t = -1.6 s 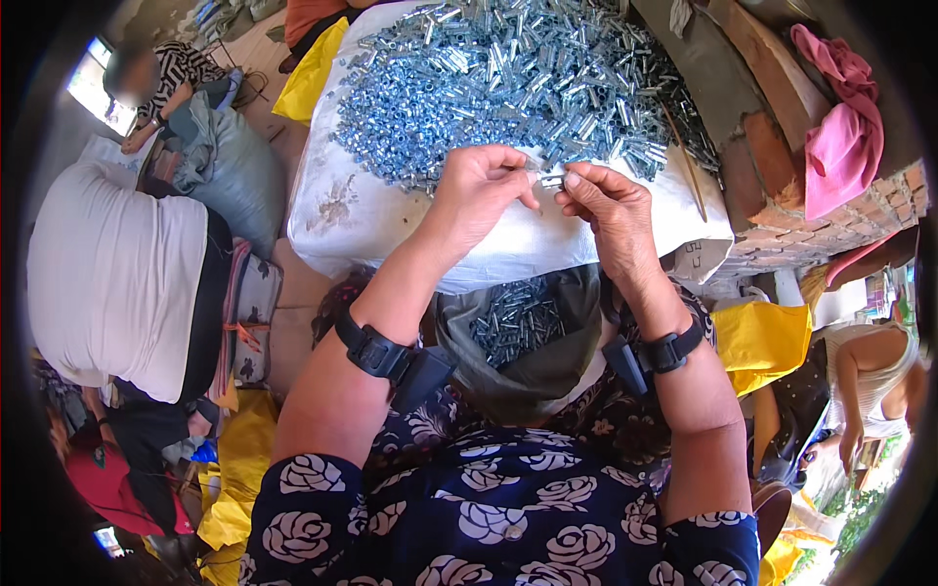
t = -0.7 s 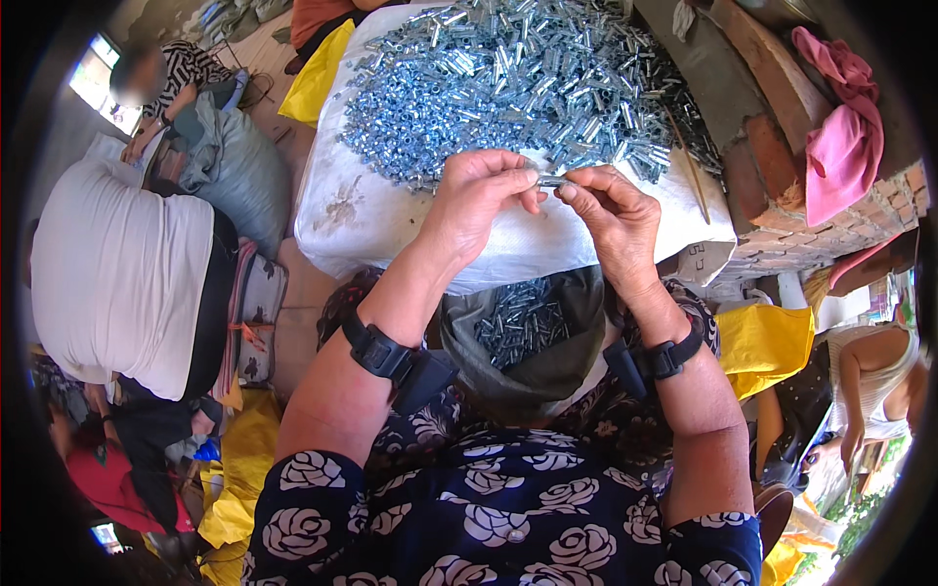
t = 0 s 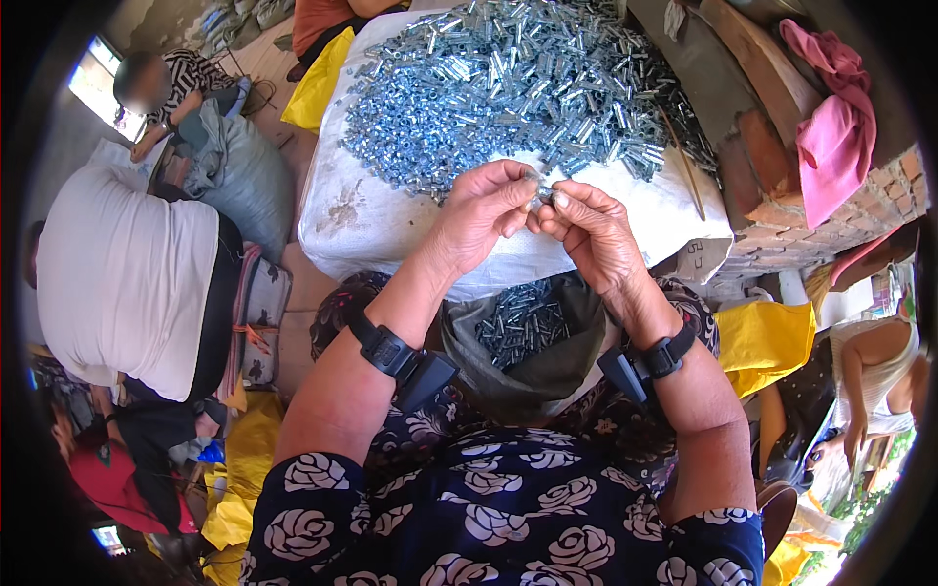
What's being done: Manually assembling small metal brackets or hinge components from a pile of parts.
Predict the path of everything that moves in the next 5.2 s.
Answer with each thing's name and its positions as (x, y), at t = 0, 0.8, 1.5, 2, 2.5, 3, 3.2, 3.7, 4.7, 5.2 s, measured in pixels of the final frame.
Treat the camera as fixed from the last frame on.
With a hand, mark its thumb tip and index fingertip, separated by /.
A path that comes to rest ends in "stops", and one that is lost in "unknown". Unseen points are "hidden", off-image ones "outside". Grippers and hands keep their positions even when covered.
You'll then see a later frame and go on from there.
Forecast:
small silver metal sleeve: (542, 195) (551, 169) (544, 162) (537, 177) (529, 181) (535, 180) stops
left hand: (529, 185)/(538, 181) (491, 163)/(499, 156) (486, 180)/(488, 181) (498, 174)/(503, 172) (532, 164)/(533, 165) (526, 163)/(529, 162) (523, 158)/(525, 157) (529, 169)/(531, 161) (525, 181)/(529, 173) (530, 184)/(532, 181)
right hand: (564, 198)/(556, 187) (566, 174)/(556, 162) (550, 170)/(547, 159) (541, 188)/(542, 180) (538, 194)/(536, 183) (545, 194)/(541, 181) (551, 190)/(545, 179) (551, 187)/(546, 176) (550, 190)/(548, 184) (560, 181)/(557, 177)

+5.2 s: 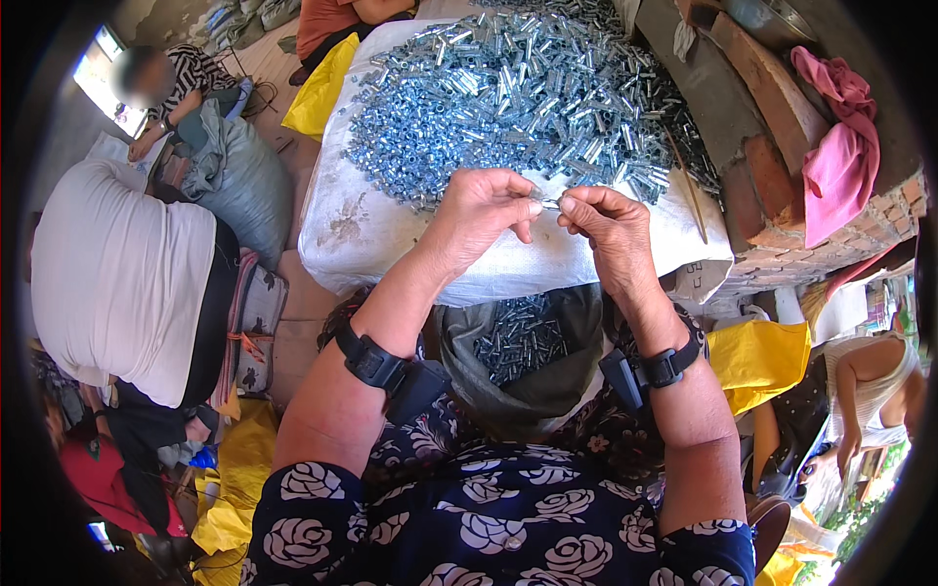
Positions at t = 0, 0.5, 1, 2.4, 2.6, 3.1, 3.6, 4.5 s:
small silver metal sleeve: (550, 205) (548, 205) (549, 206) (547, 202) (545, 204) (548, 210) (556, 228) hidden
left hand: (539, 206)/(541, 202) (537, 209)/(539, 206) (539, 216)/(541, 212) (530, 197)/(532, 199) (529, 196)/(532, 198) (536, 204)/(537, 201) (544, 220)/(554, 216) (540, 304)/(532, 292)
right hand: (568, 203)/(565, 198) (568, 208)/(569, 198) (566, 210)/(567, 201) (571, 204)/(564, 200) (570, 207)/(564, 202) (571, 210)/(564, 206) (576, 228)/(566, 225) (632, 554)/(621, 549)

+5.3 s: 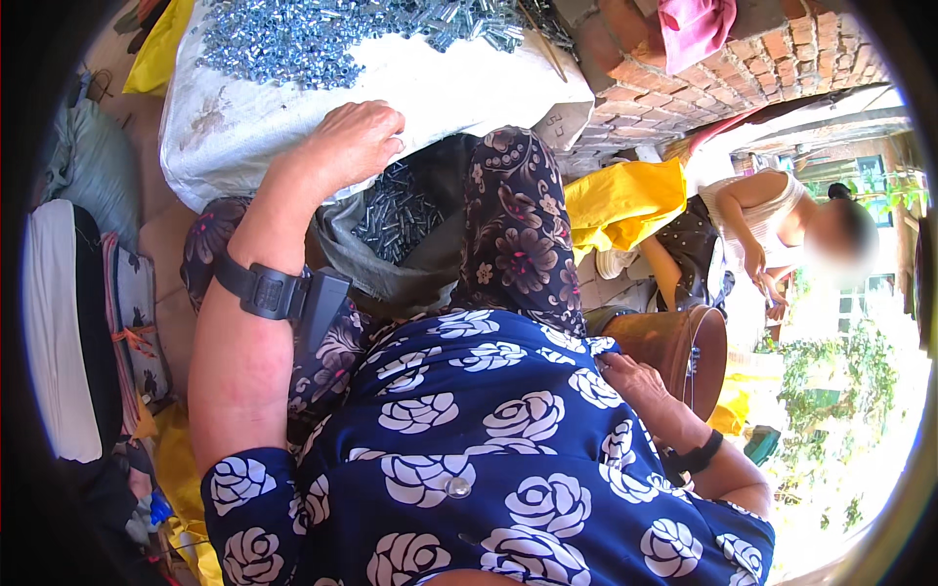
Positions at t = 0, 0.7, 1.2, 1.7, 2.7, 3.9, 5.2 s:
white paper tissue: hidden hidden hidden hidden (554, 236) (486, 179) (414, 110)
left hand: (397, 143)/(390, 135) (382, 139)/(373, 137) (377, 145)/(373, 137) (377, 148)/(374, 138) (519, 245)/(531, 204) (467, 174)/(461, 174) (415, 120)/(407, 101)
right hand: (607, 393)/(597, 374) (611, 368)/(608, 356) (619, 372)/(614, 352) (621, 377)/(620, 371) (581, 217)/(575, 202) (598, 380)/(595, 370) (555, 179)/(553, 157)

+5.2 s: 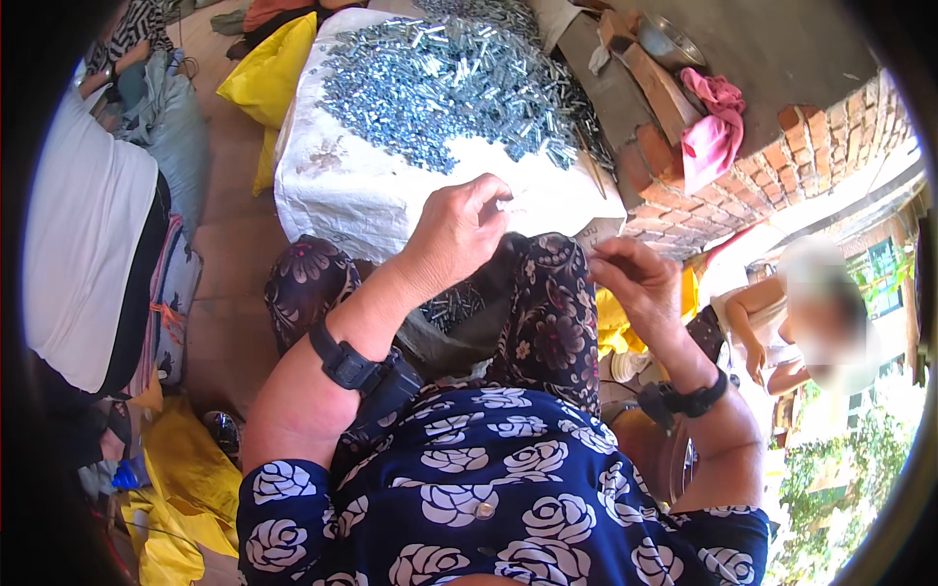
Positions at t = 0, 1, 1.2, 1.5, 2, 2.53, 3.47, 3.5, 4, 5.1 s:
white paper tissue: (507, 205) (516, 217) (516, 221) (518, 223) (521, 220) (539, 202) (540, 198) (541, 197) hidden hidden
left hand: (506, 213)/(504, 198) (511, 224)/(512, 222) (515, 225)/(515, 226) (516, 232)/(514, 230) (506, 223)/(503, 222) (507, 199)/(503, 196) (506, 193)/(506, 177) (507, 191)/(508, 176) (637, 327)/(658, 341) (468, 180)/(469, 179)
right hand: (596, 270)/(596, 254) (528, 223)/(516, 212) (530, 223)/(516, 215) (535, 217)/(518, 216) (544, 212)/(526, 214) (582, 207)/(570, 209) (568, 206)/(557, 195) (574, 207)/(561, 196) (781, 338)/(748, 322) (752, 347)/(731, 367)

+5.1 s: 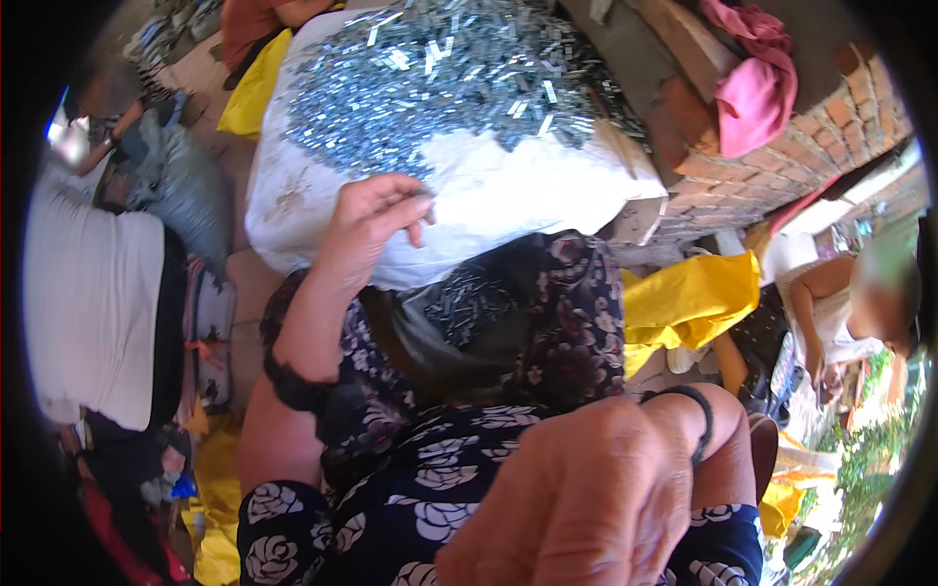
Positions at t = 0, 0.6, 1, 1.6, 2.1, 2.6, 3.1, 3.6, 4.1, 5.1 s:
left hand: (424, 201)/(431, 197) (420, 196)/(425, 194) (422, 204)/(427, 200) (417, 201)/(422, 195) (418, 195)/(424, 192) (416, 204)/(420, 202) (412, 200)/(416, 198) (408, 200)/(412, 198) (414, 203)/(418, 203) (402, 202)/(406, 197)

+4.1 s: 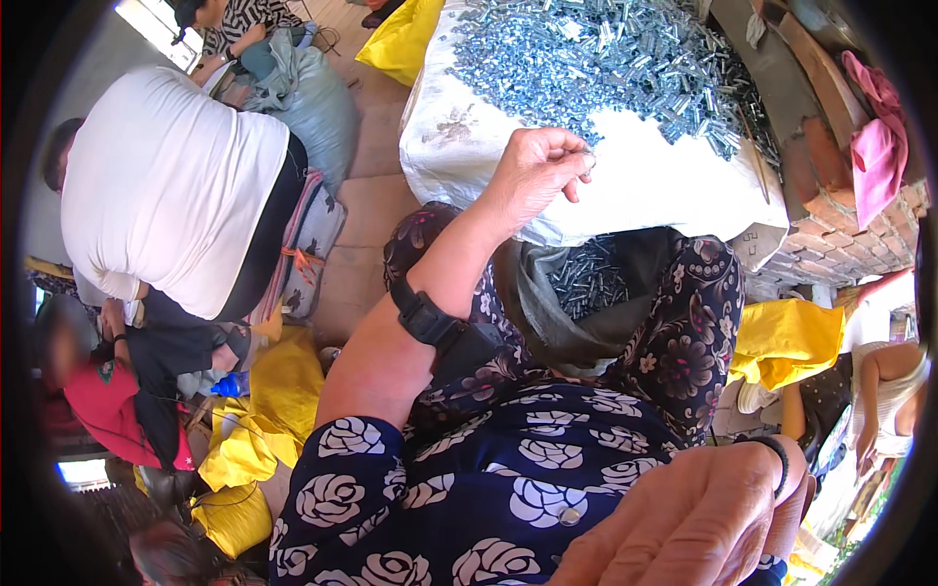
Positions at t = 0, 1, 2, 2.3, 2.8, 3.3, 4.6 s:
white paper tissue: hidden hidden (665, 538) (644, 220) (638, 196) (630, 207) hidden
left hand: (593, 161)/(593, 163) (581, 157)/(581, 155) (586, 159)/(590, 159) (584, 156)/(596, 155) (615, 198)/(613, 199) (621, 196)/(615, 186) outside
right hand: outside outside (692, 445)/(659, 415) (655, 221)/(660, 192) (640, 194)/(647, 179) (651, 197)/(656, 191) outside

